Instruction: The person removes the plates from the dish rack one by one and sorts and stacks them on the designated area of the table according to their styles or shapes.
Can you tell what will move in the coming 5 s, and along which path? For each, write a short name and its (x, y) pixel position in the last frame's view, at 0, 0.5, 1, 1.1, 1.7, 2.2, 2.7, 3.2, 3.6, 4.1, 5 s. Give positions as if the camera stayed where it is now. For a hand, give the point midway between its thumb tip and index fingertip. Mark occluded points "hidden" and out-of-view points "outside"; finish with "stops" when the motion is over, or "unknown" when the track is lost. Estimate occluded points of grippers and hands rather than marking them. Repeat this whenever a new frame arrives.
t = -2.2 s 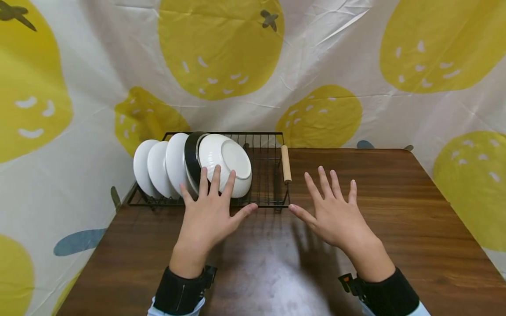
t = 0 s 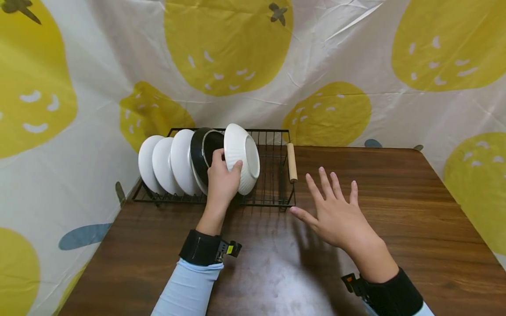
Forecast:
floral plate with tan rim: (241, 159) (246, 149) (256, 125) (260, 122) (276, 136) (290, 157) (303, 167) (307, 168) (310, 165) (311, 163) (303, 170)
left hand: (232, 156) (241, 153) (248, 150) (251, 151) (261, 166) (278, 186) (284, 196) (279, 191) (263, 179) (258, 162) (259, 168)

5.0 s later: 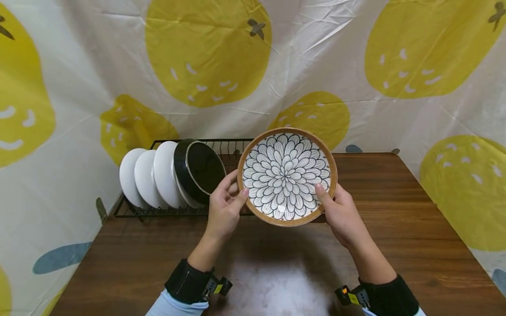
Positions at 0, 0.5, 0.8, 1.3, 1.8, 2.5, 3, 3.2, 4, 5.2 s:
floral plate with tan rim: (287, 176) (286, 177) (285, 175) (285, 176) (285, 176) (291, 174) (313, 163) (337, 154) (354, 166) (363, 188)
left hand: (243, 176) (242, 176) (241, 175) (241, 175) (241, 174) (242, 169) (234, 167) (229, 165) (181, 183) (172, 182)
right hand: (307, 178) (305, 182) (304, 182) (304, 183) (305, 183) (312, 180) (331, 173) (351, 168) (362, 181) (366, 201)

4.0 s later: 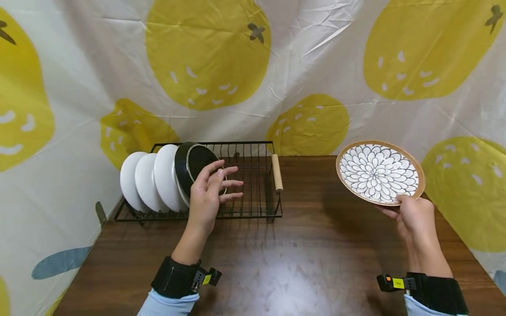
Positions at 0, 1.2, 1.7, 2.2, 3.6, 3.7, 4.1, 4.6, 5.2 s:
floral plate with tan rim: (379, 173) (386, 197) (390, 198) hidden (391, 200) stops
red-rimmed plate with black underside: (199, 174) (199, 174) (199, 174) (199, 174) (202, 174) (203, 174) (209, 170) stops
left hand: (223, 164) (216, 163) (214, 164) (207, 164) (183, 166) (186, 166) (201, 163) (202, 166) (207, 167)
right hand: (387, 188) (389, 211) (396, 208) unknown

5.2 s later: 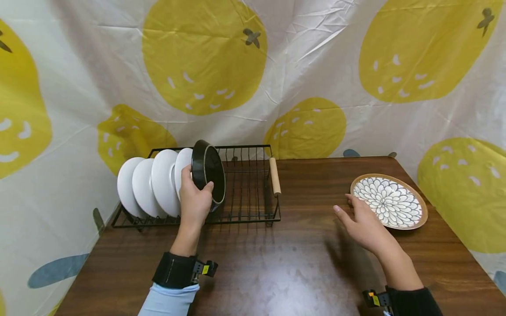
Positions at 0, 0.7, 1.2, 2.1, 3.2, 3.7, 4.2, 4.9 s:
red-rimmed plate with black underside: (208, 173) (225, 152) (236, 152) (283, 182) (287, 180) (289, 180) (287, 182) (283, 182)
left hand: (205, 171) (221, 168) (234, 178) (280, 211) (237, 179) (238, 183) (245, 188) (242, 188)
right hand: (329, 197) (322, 192) (306, 184) (305, 186) (306, 190) (308, 189) (304, 193) (299, 193)

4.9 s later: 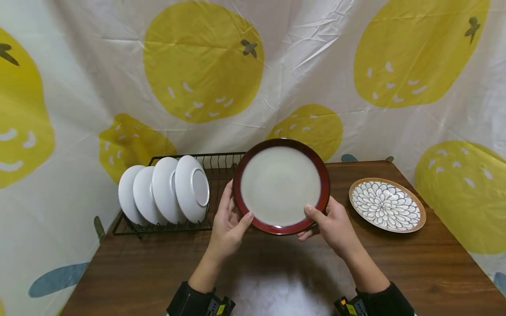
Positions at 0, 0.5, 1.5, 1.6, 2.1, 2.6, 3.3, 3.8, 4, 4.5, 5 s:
red-rimmed plate with black underside: (281, 186) (281, 185) (282, 187) (282, 186) (281, 188) (278, 191) (278, 188) (303, 169) (323, 161) (364, 168) (384, 189)
left hand: (241, 192) (240, 192) (241, 190) (242, 189) (241, 191) (239, 191) (236, 187) (211, 174) (199, 174) (185, 183) (183, 183)
right hand: (297, 197) (297, 198) (297, 201) (298, 200) (297, 203) (297, 207) (296, 200) (320, 182) (336, 178) (373, 187) (391, 202)

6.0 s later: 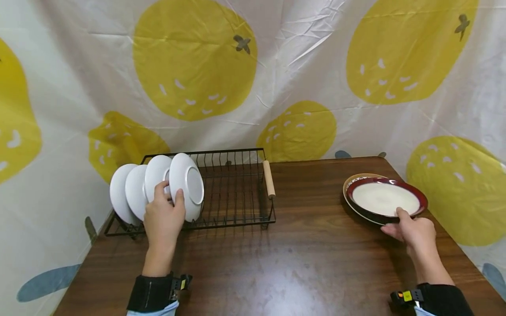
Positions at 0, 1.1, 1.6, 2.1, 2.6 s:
white plate with red lettering: (187, 186) (187, 186) (185, 175) (188, 151) (230, 153)
left hand: (177, 184) (179, 190) (178, 187) (178, 179) (200, 182)
right hand: (387, 210) (368, 207) (360, 201) (344, 191) (314, 186)

